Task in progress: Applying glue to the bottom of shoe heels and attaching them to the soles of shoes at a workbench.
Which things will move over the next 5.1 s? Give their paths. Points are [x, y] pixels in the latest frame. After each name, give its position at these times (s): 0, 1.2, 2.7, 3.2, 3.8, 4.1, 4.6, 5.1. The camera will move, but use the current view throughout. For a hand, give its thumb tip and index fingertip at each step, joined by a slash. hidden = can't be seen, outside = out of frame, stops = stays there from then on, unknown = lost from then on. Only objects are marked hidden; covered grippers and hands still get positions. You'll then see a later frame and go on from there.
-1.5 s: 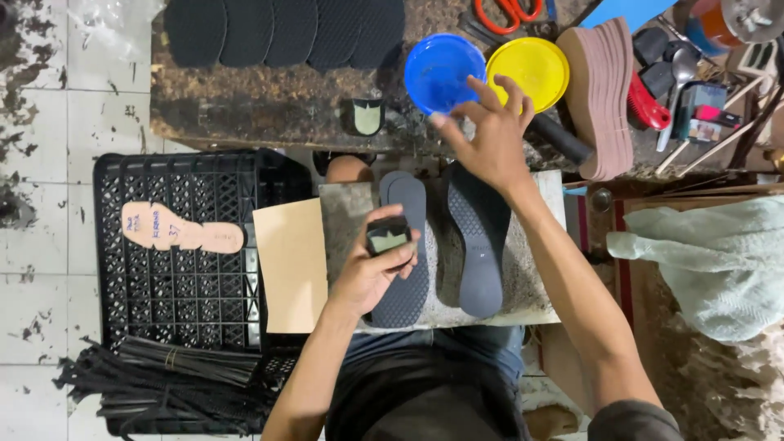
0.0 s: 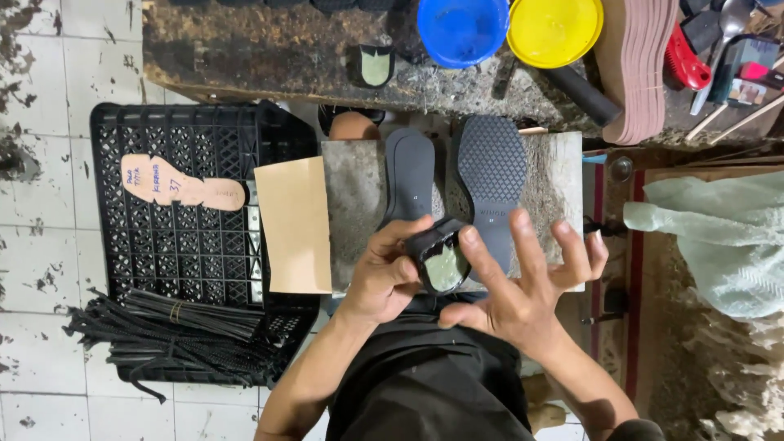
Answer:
black block heel: [440, 257] [437, 247] [435, 233] [443, 239] [426, 241] [441, 279] [470, 236] [484, 224]
black textured shoe sole: [413, 202] [413, 202] [413, 202] [413, 202] [413, 202] [413, 202] [406, 207] [402, 230]
left hand: [410, 268]/[425, 225] [407, 238]/[430, 212] [397, 221]/[421, 198] [406, 232]/[432, 207] [395, 223]/[423, 197] [424, 299]/[440, 220] [424, 203]/[388, 174] [407, 202]/[430, 178]
right hand: [436, 332]/[459, 235] [444, 314]/[457, 222] [419, 317]/[415, 243] [428, 333]/[423, 256] [487, 271]/[490, 213] [462, 287]/[429, 213] [507, 239]/[481, 165] [521, 238]/[518, 159]

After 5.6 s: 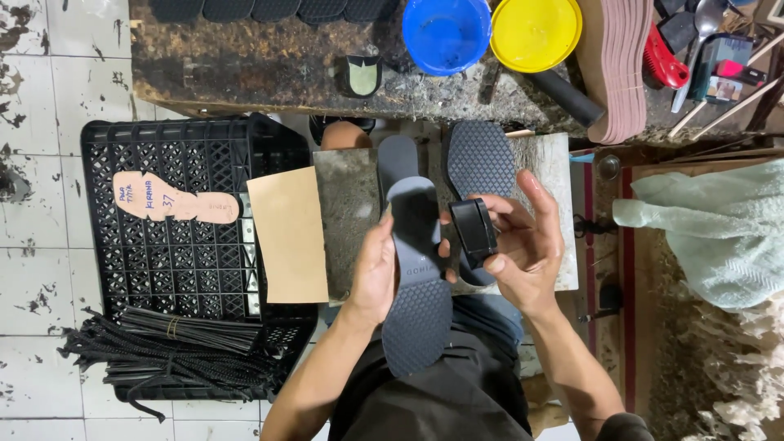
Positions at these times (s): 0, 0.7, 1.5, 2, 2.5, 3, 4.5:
black block heel: [473, 230] [453, 239] [452, 241] [455, 245] [453, 244] [450, 236] [450, 236]
black textured shoe sole: [416, 272] [430, 283] [433, 287] [435, 288] [438, 284] stops
left hand: [386, 219]/[445, 213] [417, 240]/[444, 218] [422, 248]/[446, 222] [425, 253]/[449, 229] [418, 246]/[442, 227] [449, 271]/[439, 224] [447, 272]/[437, 233]
right hand: [481, 268]/[529, 169] [450, 275]/[542, 210] [445, 277]/[537, 218] [453, 278]/[525, 231] [485, 267]/[507, 180] [472, 263]/[508, 178] [467, 267]/[503, 178]

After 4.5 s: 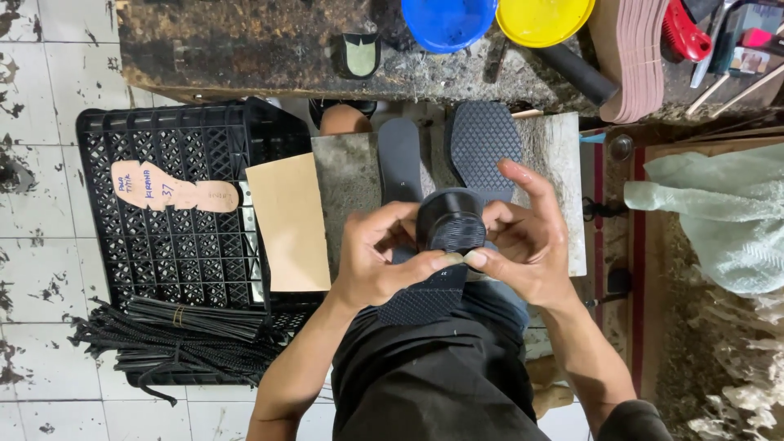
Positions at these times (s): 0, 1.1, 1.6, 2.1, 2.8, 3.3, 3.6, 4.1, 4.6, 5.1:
black block heel: [452, 224] [424, 127] outside hidden hidden hidden hidden hidden hidden hidden
black block heel: [359, 55] [359, 55] [359, 55] [359, 55] [359, 55] [359, 55] [355, 63] [389, 185] [430, 235] [430, 250]
black textured shoe sole: [436, 269] [410, 196] outside outside outside outside stops
left hand: [448, 262]/[438, 221] [421, 139]/[413, 130] [370, 7]/outside outside outside [373, 34]/[343, 5] [381, 78]/[340, 35] [354, 171]/[361, 142] [403, 254]/[398, 210] [400, 256]/[408, 210]
right hand: [470, 256]/[509, 161] [442, 144]/[470, 84] outside outside outside [443, 28]/outside [411, 53]/outside [441, 75]/[459, 66] [422, 325]/[412, 245] [443, 344]/[424, 266]

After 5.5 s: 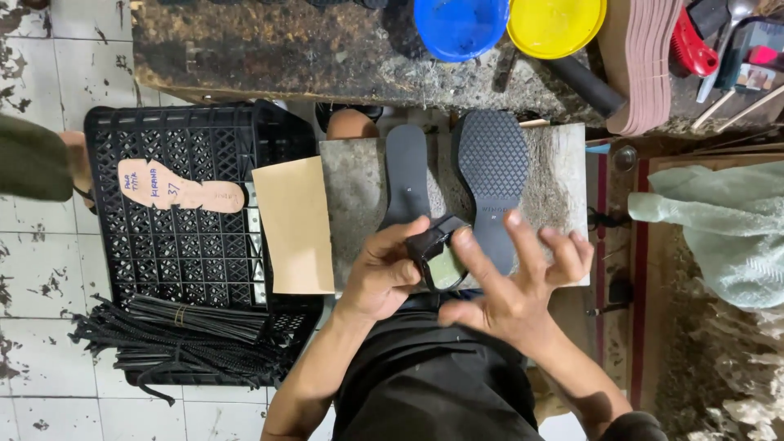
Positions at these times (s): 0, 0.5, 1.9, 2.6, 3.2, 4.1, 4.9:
black block heel: [441, 255] [444, 252] [435, 245] [445, 262] [472, 225] [462, 232] [456, 232]
black textured shoe sole: [408, 196] [408, 196] [408, 196] [408, 196] [407, 213] [438, 277] [438, 279]
left hand: [413, 269]/[422, 220] [410, 259]/[428, 212] [400, 237]/[420, 212] [427, 271]/[441, 207] [425, 186]/[396, 183] [430, 229]/[456, 206] [422, 235]/[451, 214]
right hand: [440, 327]/[456, 236] [437, 332]/[450, 233] [445, 317]/[453, 238] [466, 284]/[434, 210] [497, 230]/[488, 163] [457, 264]/[556, 198] [454, 262]/[544, 216]

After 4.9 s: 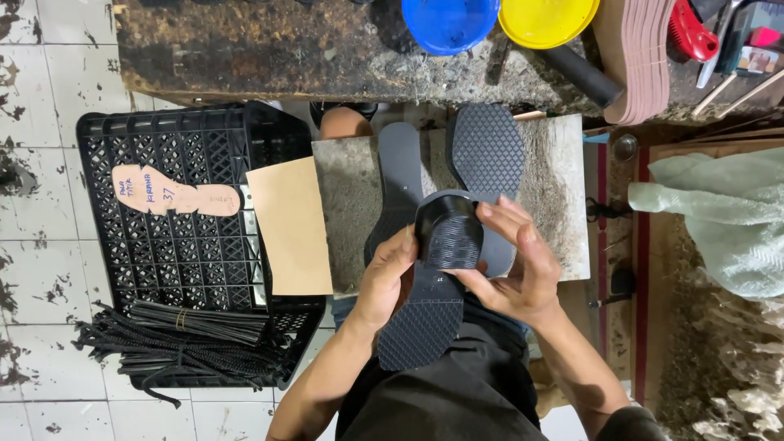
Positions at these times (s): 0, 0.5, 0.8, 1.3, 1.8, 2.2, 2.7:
black block heel: [450, 235] [451, 237] [445, 234] [453, 240] [446, 229] [447, 204] [447, 197]
black textured shoe sole: [432, 283] [431, 283] [430, 282] [431, 281] [433, 277] [438, 269] [441, 269]
left hand: [415, 240]/[444, 217] [412, 240]/[443, 227] [408, 239]/[443, 227] [411, 240]/[434, 222] [440, 265]/[433, 217] [441, 229]/[432, 202] [444, 215]/[435, 198]
right hand: [447, 266]/[535, 220] [454, 266]/[525, 224] [459, 283]/[550, 214] [476, 264]/[510, 180] [467, 258]/[500, 172] [467, 223]/[489, 158] [468, 214]/[488, 155]

